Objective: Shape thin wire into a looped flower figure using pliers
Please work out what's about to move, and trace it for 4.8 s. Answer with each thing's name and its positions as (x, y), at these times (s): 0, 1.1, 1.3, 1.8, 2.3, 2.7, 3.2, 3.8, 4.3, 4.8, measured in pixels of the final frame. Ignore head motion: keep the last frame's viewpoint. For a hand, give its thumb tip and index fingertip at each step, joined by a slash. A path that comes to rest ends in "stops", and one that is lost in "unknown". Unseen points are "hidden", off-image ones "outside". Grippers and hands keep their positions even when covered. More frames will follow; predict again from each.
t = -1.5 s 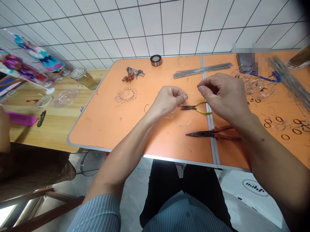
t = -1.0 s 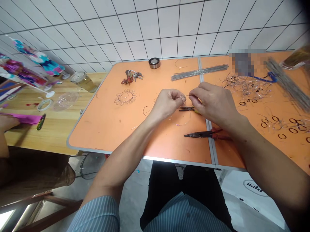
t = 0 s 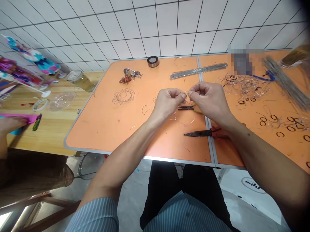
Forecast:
thin silver wire loop figure: (184, 110) (185, 109) (182, 105) (182, 106) (183, 105) (185, 104) (186, 102) (186, 102) (183, 104) (181, 106)
left hand: (186, 94)/(185, 100) (185, 92)/(185, 96) (180, 87)/(180, 92) (182, 84)/(180, 89) (183, 82)/(180, 89) (185, 80)/(181, 86) (184, 80)/(181, 85) (184, 79)/(182, 84) (186, 79)/(181, 87) (187, 83)/(182, 91)

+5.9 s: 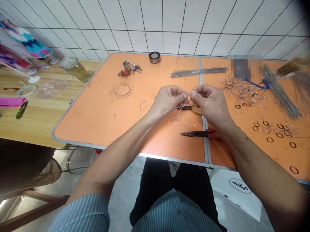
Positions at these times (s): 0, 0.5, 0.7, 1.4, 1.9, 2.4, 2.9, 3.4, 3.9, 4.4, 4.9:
thin silver wire loop figure: (184, 113) (182, 113) (182, 113) (188, 92) (191, 91) (187, 95) (183, 102) (188, 94) (190, 91) (187, 95) (183, 103)
left hand: (189, 95)/(187, 98) (186, 97)/(185, 100) (186, 97)/(186, 100) (189, 83)/(182, 89) (188, 86)/(181, 92) (184, 83)/(180, 90) (185, 84)/(182, 89) (185, 81)/(180, 88) (186, 90)/(180, 92) (183, 83)/(178, 89) (190, 87)/(184, 88)
right hand: (186, 93)/(192, 97) (186, 98)/(190, 99) (186, 98)/(191, 99) (198, 84)/(205, 88) (203, 85)/(207, 86) (196, 90)/(200, 91) (187, 96)/(193, 98) (195, 86)/(203, 89) (201, 80)/(209, 85) (195, 89)/(201, 90) (187, 97)/(192, 98)

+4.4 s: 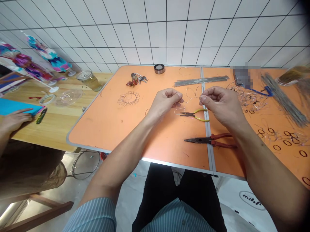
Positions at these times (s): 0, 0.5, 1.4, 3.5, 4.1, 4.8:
thin silver wire loop figure: (189, 103) (185, 111) (183, 115) (179, 114) (179, 113) (177, 116)
yellow-handled pliers: (194, 115) (194, 115) (194, 115) (194, 115) (199, 116) (205, 113)
left hand: (185, 92)/(181, 98) (192, 96)/(186, 97) (194, 98)/(187, 102) (193, 96)/(184, 102) (193, 94)/(183, 100) (189, 98)/(181, 104)
right hand: (197, 98)/(202, 99) (189, 105)/(194, 105) (187, 105)/(192, 108) unknown

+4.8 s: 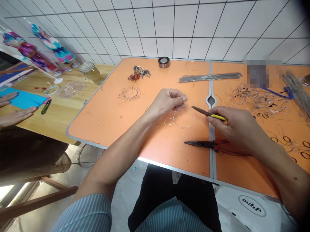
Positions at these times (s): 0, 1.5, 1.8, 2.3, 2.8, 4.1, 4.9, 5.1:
thin silver wire loop figure: (179, 115) (182, 119) (183, 120) (183, 120) (182, 120) (181, 117) (189, 119) (189, 119)
left hand: (193, 97)/(185, 103) (196, 103)/(187, 107) (197, 104)/(189, 106) (194, 105)/(189, 107) (194, 105)/(189, 107) (194, 101)/(188, 103) (202, 107)/(194, 106) (205, 105)/(194, 107)
right hand: (209, 117)/(207, 119) (205, 119)/(203, 121) (205, 119)/(203, 120) (205, 119)/(204, 123) (204, 119)/(205, 126) (204, 116)/(205, 127) (201, 114)/(202, 114) (201, 115)/(201, 114)

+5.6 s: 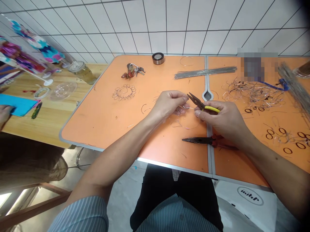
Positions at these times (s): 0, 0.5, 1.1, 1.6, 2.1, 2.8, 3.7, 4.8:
thin silver wire loop figure: (184, 116) (185, 115) (186, 114) (184, 119) (182, 123) (184, 122) (184, 120) (190, 116)
yellow-handled pliers: (204, 107) (206, 107) (207, 106) (203, 108) (199, 113) (201, 110) (203, 109) (207, 105)
left hand: (192, 100)/(188, 101) (190, 101)/(188, 101) (190, 102)/(190, 103) (185, 105)/(193, 106) (185, 110)/(193, 111) (192, 106)/(192, 107) (196, 104)/(192, 106) (198, 107)/(190, 102)
right hand: (194, 112)/(194, 113) (195, 112)/(195, 111) (197, 111)/(197, 110) (195, 113)/(196, 116) (189, 116)/(187, 117) (192, 115)/(191, 114) (194, 114)/(198, 117) (199, 108)/(200, 112)

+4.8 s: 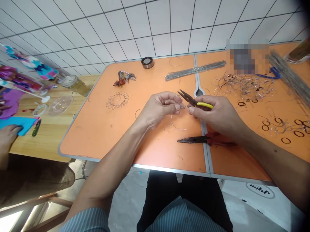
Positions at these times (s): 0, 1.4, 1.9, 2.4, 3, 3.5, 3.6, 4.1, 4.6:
thin silver wire loop figure: (181, 117) (175, 113) (176, 114) (175, 115) (175, 114) (175, 112) stops
left hand: (187, 107)/(180, 102) (178, 101)/(176, 97) (178, 102)/(176, 98) (178, 104)/(177, 99) (178, 104)/(176, 97) (176, 101)/(174, 96) (176, 101)/(173, 96) (177, 101)/(175, 95) (174, 102)/(176, 96)
right hand: (189, 108)/(191, 112) (200, 104)/(199, 104) (199, 106)/(197, 106) (197, 107)/(199, 109) (198, 107)/(198, 110) (198, 103)/(194, 107) stops

